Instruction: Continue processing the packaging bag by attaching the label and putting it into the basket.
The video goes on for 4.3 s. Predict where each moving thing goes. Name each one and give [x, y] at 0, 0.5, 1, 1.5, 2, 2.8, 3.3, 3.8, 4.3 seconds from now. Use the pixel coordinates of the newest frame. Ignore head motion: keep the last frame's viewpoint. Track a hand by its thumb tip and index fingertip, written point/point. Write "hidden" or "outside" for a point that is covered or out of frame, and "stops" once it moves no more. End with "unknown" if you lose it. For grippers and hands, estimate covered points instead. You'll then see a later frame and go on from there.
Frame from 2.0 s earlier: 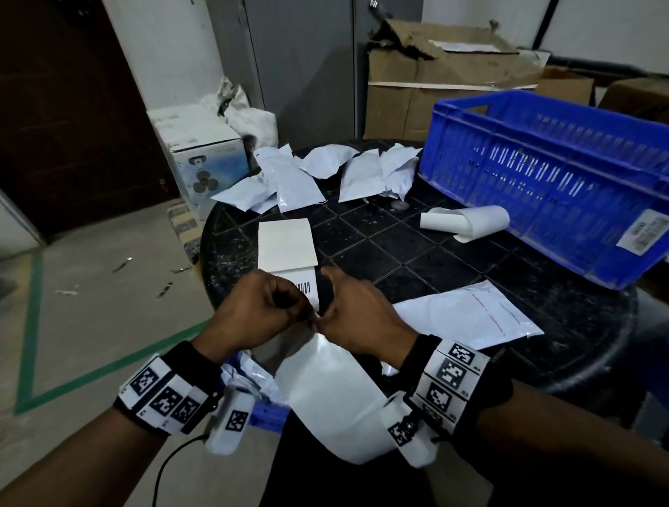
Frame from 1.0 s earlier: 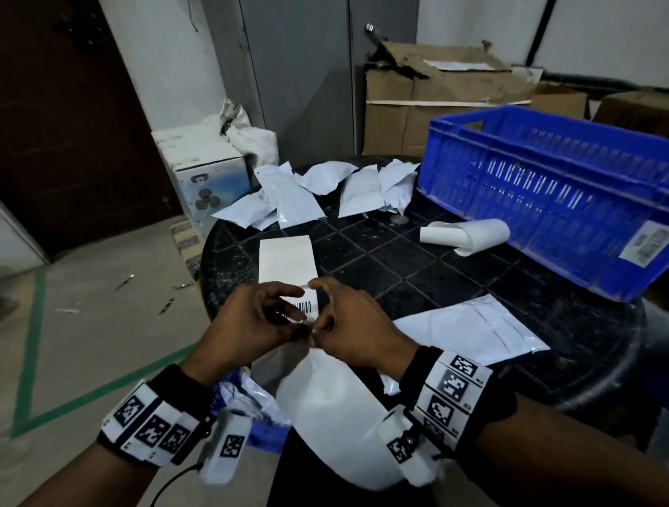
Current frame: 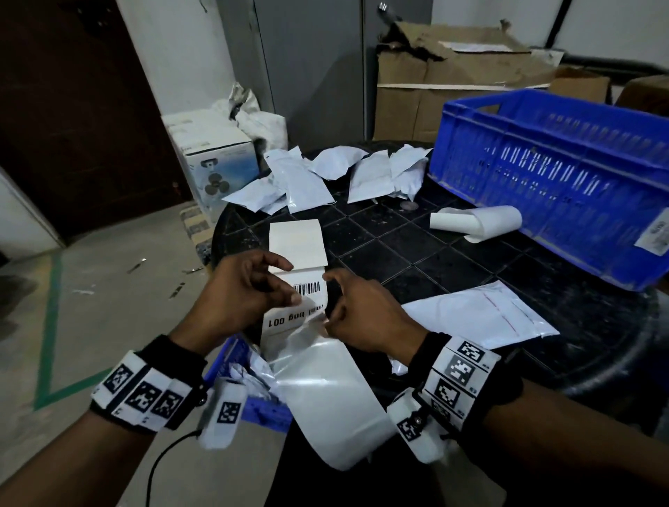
white barcode label: [299, 301] [310, 290] [286, 284] [273, 255] [263, 255] [252, 195] [410, 256] [462, 240] [451, 247]
long white label backing strip: [308, 340] [314, 334] [310, 332] [292, 320] [275, 317] [293, 322] [285, 290] stops
left hand: [299, 300]/[288, 273] [312, 313]/[301, 291] [279, 263]/[270, 250] [282, 233]/[273, 221] [277, 232]/[269, 220] [239, 155]/[233, 144] [404, 284]/[405, 286] [413, 275]/[401, 233] [419, 244]/[416, 238]
right hand: [318, 328]/[320, 276] [323, 322]/[322, 270] [338, 322]/[333, 274] [283, 293]/[296, 253] [262, 324]/[272, 271] [268, 343]/[283, 319] [424, 217]/[412, 230] [488, 241]/[482, 230] [482, 262]/[476, 250]

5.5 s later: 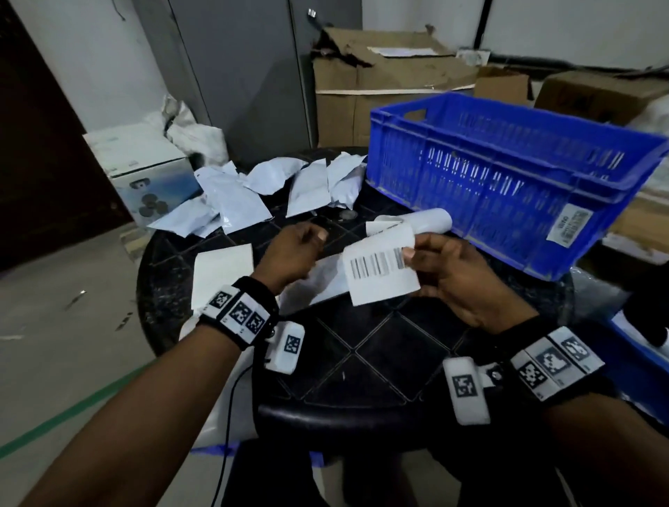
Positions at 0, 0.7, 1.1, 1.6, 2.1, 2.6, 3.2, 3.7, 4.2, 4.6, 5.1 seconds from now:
white barcode label: [379, 262] [400, 340] [392, 344] [382, 337] [384, 337] [388, 336] [396, 342] [396, 349] [390, 346] [383, 351] [403, 333]
white plastic packaging bag: [329, 278] [364, 370] [349, 382] [349, 382] [349, 382] [349, 382] [359, 365] [358, 356] [355, 376] [348, 379] [385, 371]
left hand: [326, 239]/[325, 244] [365, 361]/[363, 329] [333, 326]/[336, 325] [356, 304]/[351, 289] [362, 302]/[358, 291] [372, 304]/[351, 273] [375, 430]/[363, 296] [383, 370]/[361, 298] [368, 324]/[349, 288] [369, 306]/[369, 305] [376, 292]/[376, 290]
right hand: [403, 253]/[397, 249] [425, 343]/[412, 333] [417, 346]/[407, 332] [407, 358]/[404, 343] [407, 365]/[409, 342] [410, 358]/[412, 340] [418, 352]/[418, 336] [415, 357]/[419, 345] [413, 345]/[412, 329] [410, 354]/[408, 347] [445, 279]/[457, 288]

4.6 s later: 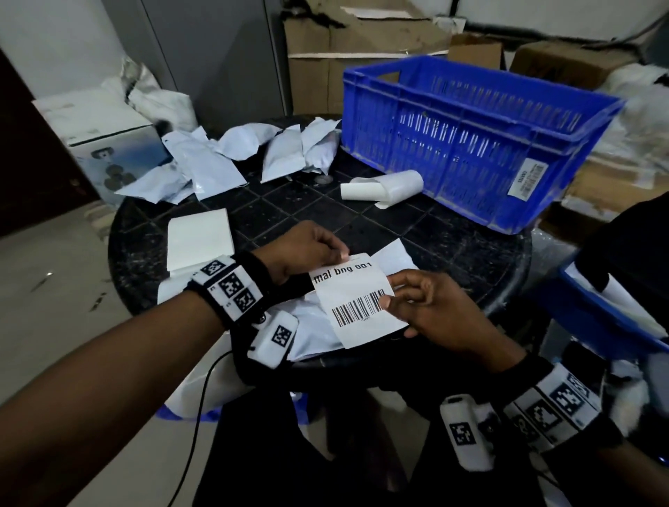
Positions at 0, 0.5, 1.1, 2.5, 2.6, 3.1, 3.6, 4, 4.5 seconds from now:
white barcode label: [356, 299] [374, 279] [361, 287] [360, 272] [360, 271] [378, 283] [378, 299] [380, 312] [395, 310]
white plastic packaging bag: [324, 324] [358, 316] [327, 315] [325, 300] [325, 300] [378, 294] [376, 308] stops
left hand: [343, 259]/[344, 260] [348, 243]/[349, 241] [349, 233]/[350, 236] [350, 234]/[350, 221] [353, 240]/[351, 220] [342, 361]/[345, 294] [312, 345]/[323, 332] [321, 359]/[317, 340] [406, 347]/[394, 283]
right hand: [381, 298]/[379, 292] [412, 228]/[424, 238] [374, 248]/[381, 250] [372, 290]/[397, 225] [372, 297]/[397, 226] [418, 249]/[414, 243] [433, 295]/[450, 271] [439, 305]/[456, 288] [423, 292]/[420, 267]

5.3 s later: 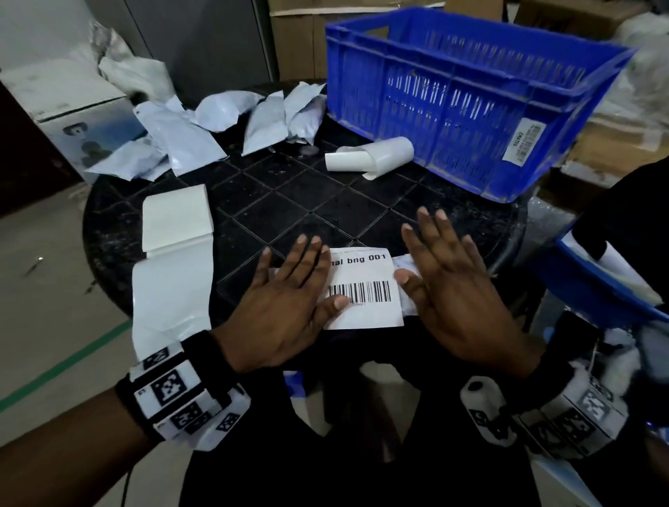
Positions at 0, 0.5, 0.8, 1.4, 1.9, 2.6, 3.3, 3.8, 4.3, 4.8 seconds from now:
white barcode label: [362, 283] [363, 285] [365, 284] [356, 284] [358, 285] [347, 312] [373, 344] [363, 341] [344, 345] [356, 341]
white plastic packaging bag: [358, 286] [360, 287] [361, 286] [354, 288] [355, 289] [334, 261] [357, 287] [355, 284] [345, 295] [344, 299]
left hand: [343, 298]/[329, 248] [359, 308]/[339, 256] [358, 292]/[353, 242] [323, 293]/[307, 251] [350, 331]/[341, 257] [315, 222]/[333, 222] [327, 249]/[330, 236] [330, 246]/[339, 233] [325, 255]/[340, 244] [342, 243]/[338, 255]
right hand: [399, 270]/[405, 228] [372, 363]/[388, 283] [348, 355]/[375, 260] [389, 320]/[426, 259] [385, 335]/[386, 274] [379, 221]/[374, 199] [388, 236]/[385, 229] [410, 214]/[397, 217] [382, 259]/[372, 246] [376, 263]/[356, 236]

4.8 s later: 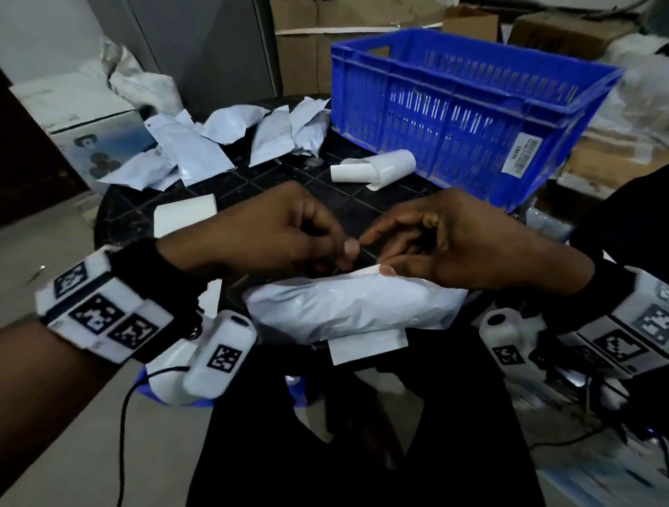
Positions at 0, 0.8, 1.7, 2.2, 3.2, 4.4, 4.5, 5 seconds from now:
white barcode label: [367, 344] [361, 388] [368, 382] [378, 299] [383, 227] hidden hidden [362, 302]
white plastic packaging bag: [355, 303] [352, 328] [354, 327] [366, 263] [368, 240] [356, 256] [359, 280] [347, 283]
left hand: [354, 249]/[349, 262] [347, 292]/[352, 280] [336, 286]/[343, 270] [312, 246]/[323, 228] [347, 241]/[338, 180] [347, 290]/[351, 237] [341, 319]/[348, 298] [347, 300]/[341, 297]
right hand: [386, 269]/[366, 243] [389, 284]/[373, 242] [383, 279]/[367, 260] [422, 243]/[415, 229] [397, 233]/[424, 140] [397, 270]/[382, 209] [397, 296]/[375, 247] [380, 305]/[389, 307]

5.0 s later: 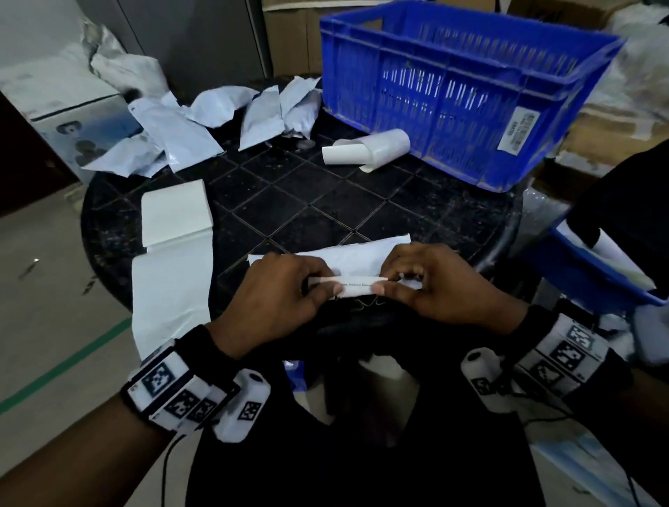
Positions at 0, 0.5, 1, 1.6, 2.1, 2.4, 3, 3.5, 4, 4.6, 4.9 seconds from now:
white barcode label: [355, 285] [345, 276] [362, 282] [339, 292] [341, 287] [339, 288] [346, 265] [337, 181] [324, 142] outside outside
white plastic packaging bag: [340, 267] [337, 263] [345, 268] [328, 269] [328, 268] [330, 269] [331, 256] [339, 187] [323, 143] outside [450, 10]
left hand: [339, 283]/[334, 280] [332, 276]/[320, 240] [347, 284]/[333, 247] [371, 365]/[325, 273] [356, 345]/[324, 274] [336, 355]/[312, 283] [337, 330]/[321, 265] [311, 186]/[322, 184] [324, 119]/[325, 115] [376, 8]/[368, 7] [400, 16]/[386, 7]
right hand: [374, 287]/[383, 289] [358, 271]/[380, 269] [354, 268]/[367, 245] [347, 349]/[346, 276] [337, 358]/[349, 270] [359, 353]/[363, 278] [390, 246]/[383, 243] [349, 173]/[372, 142] [340, 171]/[341, 134] outside outside

